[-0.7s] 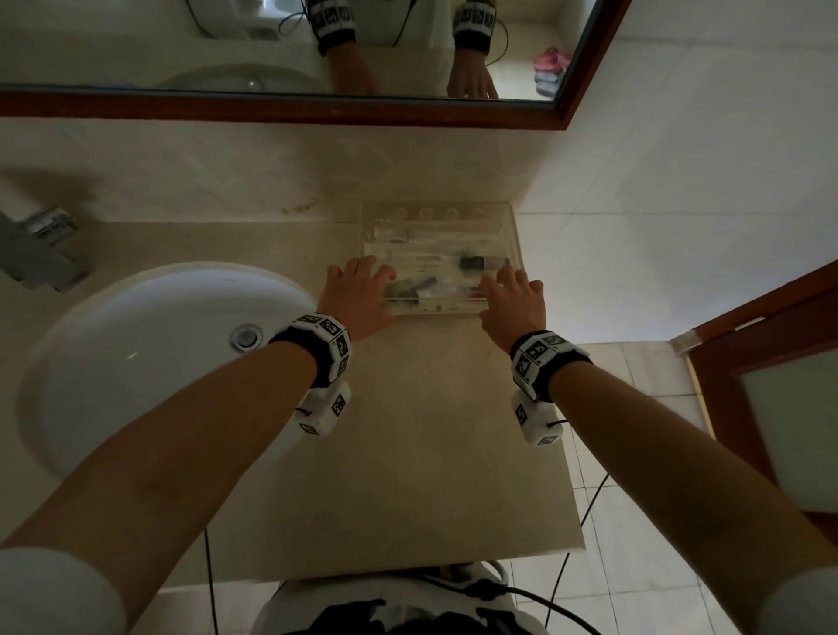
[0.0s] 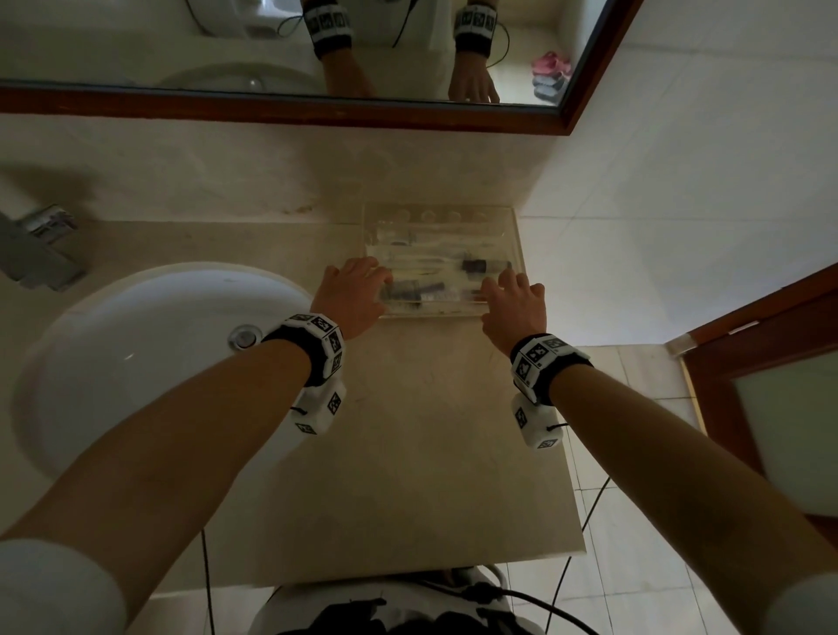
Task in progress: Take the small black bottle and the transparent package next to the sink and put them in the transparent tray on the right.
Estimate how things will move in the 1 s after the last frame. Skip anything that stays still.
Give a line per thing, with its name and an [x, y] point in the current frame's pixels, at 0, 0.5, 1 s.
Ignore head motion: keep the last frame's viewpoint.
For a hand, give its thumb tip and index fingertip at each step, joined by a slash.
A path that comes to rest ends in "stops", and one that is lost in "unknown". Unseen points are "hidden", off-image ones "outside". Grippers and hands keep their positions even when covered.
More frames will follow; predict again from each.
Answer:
left hand: [382, 302]/[387, 278] [395, 317]/[391, 279] [390, 303]/[388, 275]
right hand: [498, 314]/[491, 289] [459, 312]/[484, 280] [457, 304]/[484, 278]

